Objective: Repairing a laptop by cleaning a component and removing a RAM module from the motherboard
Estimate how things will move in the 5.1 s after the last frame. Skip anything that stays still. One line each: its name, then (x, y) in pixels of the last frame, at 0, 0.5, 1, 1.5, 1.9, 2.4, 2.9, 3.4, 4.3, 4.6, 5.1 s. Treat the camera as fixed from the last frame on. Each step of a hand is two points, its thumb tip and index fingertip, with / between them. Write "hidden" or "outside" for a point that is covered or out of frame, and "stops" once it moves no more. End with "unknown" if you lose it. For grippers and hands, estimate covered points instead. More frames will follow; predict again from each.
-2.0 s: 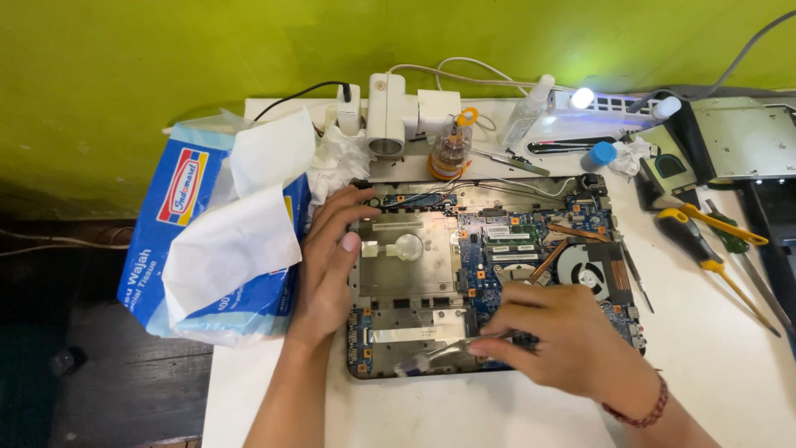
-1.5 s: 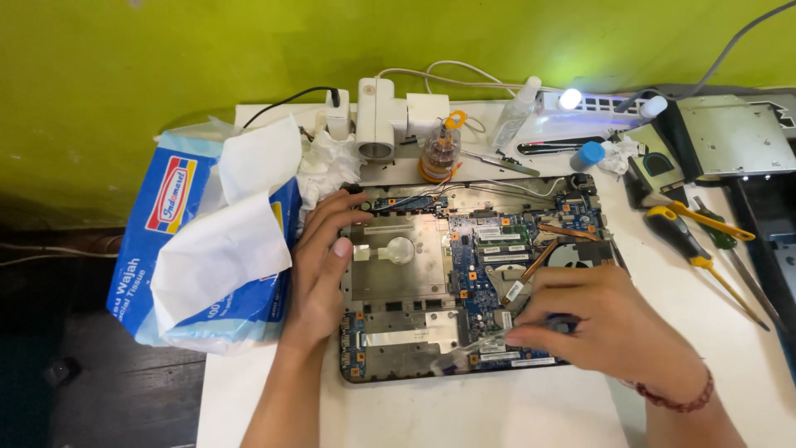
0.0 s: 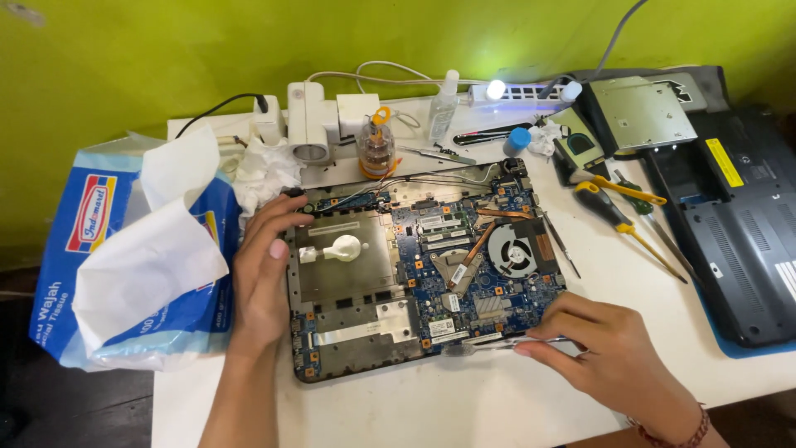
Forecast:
clear and blue toothbrush: (511, 342) (513, 340) (491, 343) (479, 350) (481, 351) (497, 344) (468, 349) (439, 345) (422, 320) (401, 320) (374, 348)
right hand: (520, 351)/(534, 340) (526, 348)/(543, 339) (501, 351)/(516, 340) (483, 353)/(501, 347) (485, 354)/(503, 346) (504, 348)/(526, 342) (475, 353)/(496, 344) (453, 344)/(473, 345) (439, 321)/(453, 317) (426, 322)/(436, 316) (402, 337)/(416, 337)

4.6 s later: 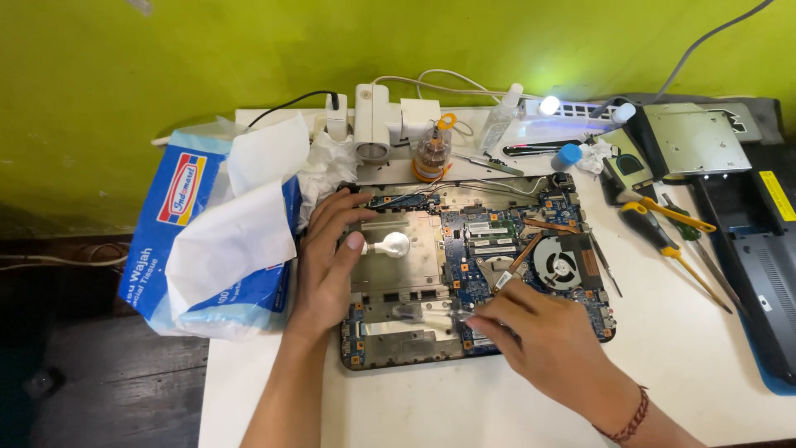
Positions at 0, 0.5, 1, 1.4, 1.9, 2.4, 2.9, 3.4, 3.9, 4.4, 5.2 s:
clear and blue toothbrush: (460, 316) (437, 340) (422, 294) (411, 275) (404, 325) (480, 247) (623, 224) (633, 248) stops
thin metal precision screwdriver: (604, 263) (604, 263) (604, 263) (604, 263) (604, 263) (604, 263) (604, 263) (590, 243) (612, 225) (408, 282) (360, 322)
left hand: (357, 233)/(376, 219) (352, 230)/(374, 217) (346, 229)/(372, 214) (332, 231)/(363, 214) (330, 230)/(366, 211) (355, 229)/(381, 215) (462, 288)/(460, 253) (558, 281)/(551, 220) (424, 278)/(423, 248) (406, 409)/(371, 310) (392, 373)/(355, 305)
right hand: (472, 323)/(482, 318) (450, 335)/(461, 337) (440, 294)/(443, 290) (419, 277)/(418, 272) (413, 322)/(419, 322) (501, 252)/(492, 255) (636, 260)/(619, 236) (585, 258)/(596, 248) (619, 239)/(618, 237) (403, 307)/(401, 248) (366, 334)/(362, 291)

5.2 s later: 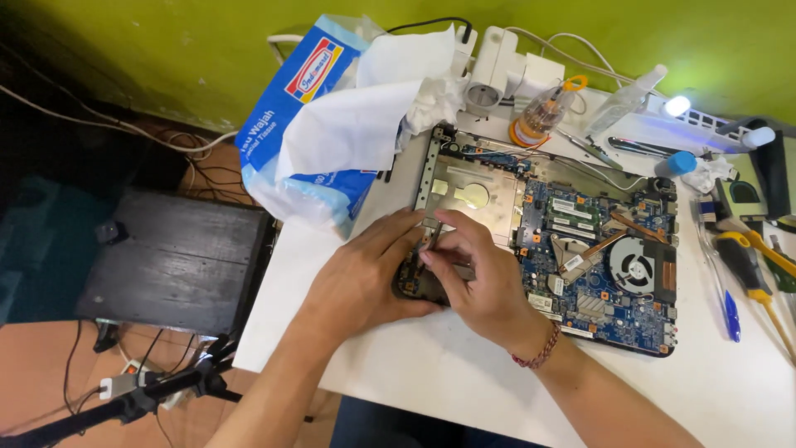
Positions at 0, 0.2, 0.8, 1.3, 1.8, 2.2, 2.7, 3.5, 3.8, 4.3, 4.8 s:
thin metal precision screwdriver: (432, 240) (438, 243) (437, 248) (435, 262) (440, 255) (446, 250) (445, 260) (436, 265) (438, 264) (453, 259) (452, 258)
right hand: (428, 257)/(441, 213) (433, 260)/(446, 218) (434, 264)/(446, 227) (430, 273)/(439, 262) (439, 269)/(438, 253) (449, 258)/(454, 242) (454, 263)/(441, 251) (443, 268)/(432, 254) (444, 267)/(435, 250) (468, 247)/(457, 234) (459, 250)/(451, 234)

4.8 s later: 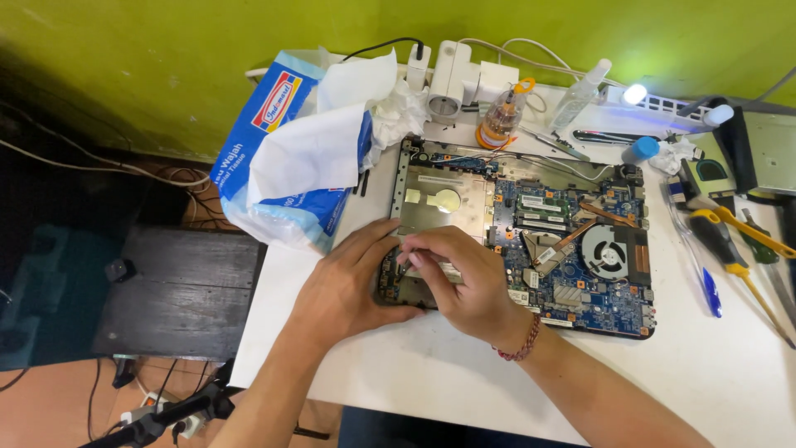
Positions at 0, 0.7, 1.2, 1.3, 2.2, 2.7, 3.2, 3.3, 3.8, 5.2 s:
thin metal precision screwdriver: (405, 261) (438, 231) (429, 237) stops
left hand: (420, 308)/(401, 243) (395, 300)/(397, 241) (390, 273)/(392, 227) (392, 268)/(393, 225) (398, 262)/(396, 240) (398, 259)/(401, 239) (399, 259)/(403, 236) (399, 258)/(404, 239) (395, 258)/(405, 248) (387, 249)/(398, 232)
right hand: (418, 254)/(408, 240) (432, 245)/(412, 249) (411, 274)/(419, 265) (411, 273)/(418, 264) stops

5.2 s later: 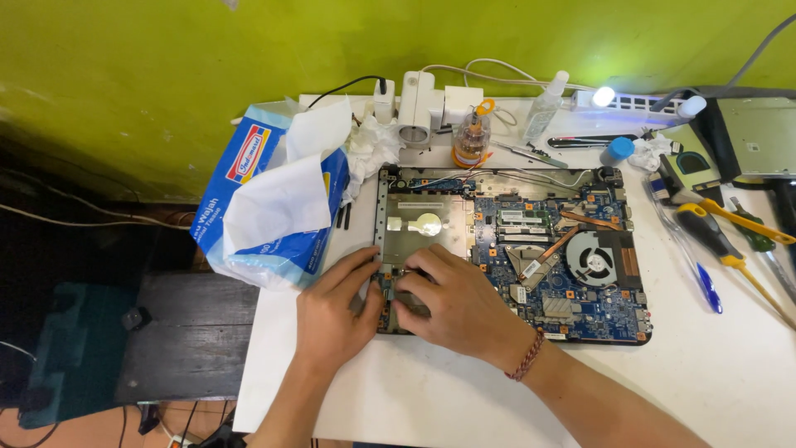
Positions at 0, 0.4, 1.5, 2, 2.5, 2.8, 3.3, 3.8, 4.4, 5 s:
small blue circuit board: (386, 300) (386, 300) (385, 299) (383, 300) (379, 298) (379, 297) (448, 229) (556, 245) (568, 240) (557, 238)
left hand: (370, 280)/(379, 263) (372, 278)/(381, 269) (368, 276)/(378, 266) (366, 275)/(377, 266) (353, 282)/(363, 247) (345, 292)/(359, 242) (358, 290)/(361, 243) (378, 300)/(373, 251) (554, 252)/(559, 266) (542, 249)/(544, 245)
right hand: (394, 297)/(404, 290) (394, 298)/(404, 290) (381, 328)/(387, 265) (377, 328)/(388, 273) (379, 329)/(390, 270) (377, 330)/(386, 268) (450, 261)/(458, 204) (539, 274)/(562, 218) (553, 267)/(583, 216) (542, 276)/(576, 211)

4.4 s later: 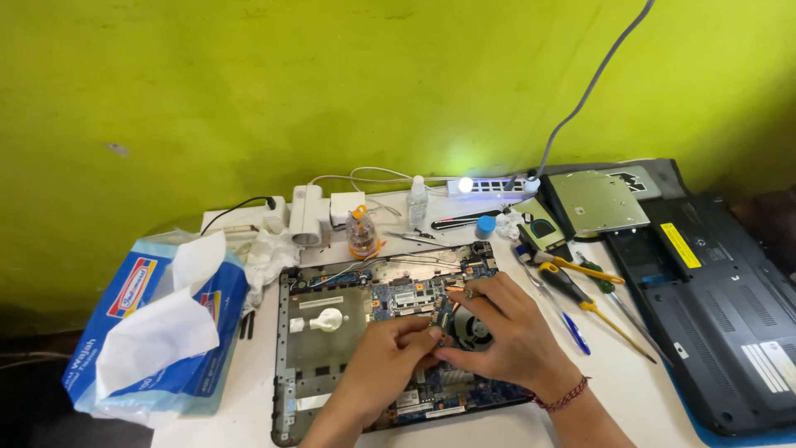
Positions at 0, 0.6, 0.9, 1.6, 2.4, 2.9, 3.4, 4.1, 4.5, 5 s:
thin metal precision screwdriver: hidden hidden (461, 311) (427, 309) (406, 251) (353, 295) (446, 285) (513, 295) (527, 322) (527, 322)
small blue circuit board: (444, 319) (435, 318) (428, 314) (415, 309) (331, 279) (309, 273) (374, 289) (402, 306) (412, 318) (410, 322)
left hand: (437, 330)/(447, 342) (428, 329)/(434, 323) (428, 329)/(429, 322) (418, 321)/(423, 319) (334, 289)/(341, 286) (312, 282)/(320, 277) (372, 303)/(367, 279) (398, 326)/(398, 310) (410, 338)/(418, 320) (398, 329)/(410, 311)
right hand: (435, 347)/(448, 296) (425, 358)/(440, 294) (431, 335)/(437, 327) (423, 332)/(429, 328) (404, 279)/(410, 276) (350, 323)/(363, 315) (471, 291)/(449, 281) (523, 303)/(518, 289) (424, 326)/(426, 317) (425, 330)/(425, 316)

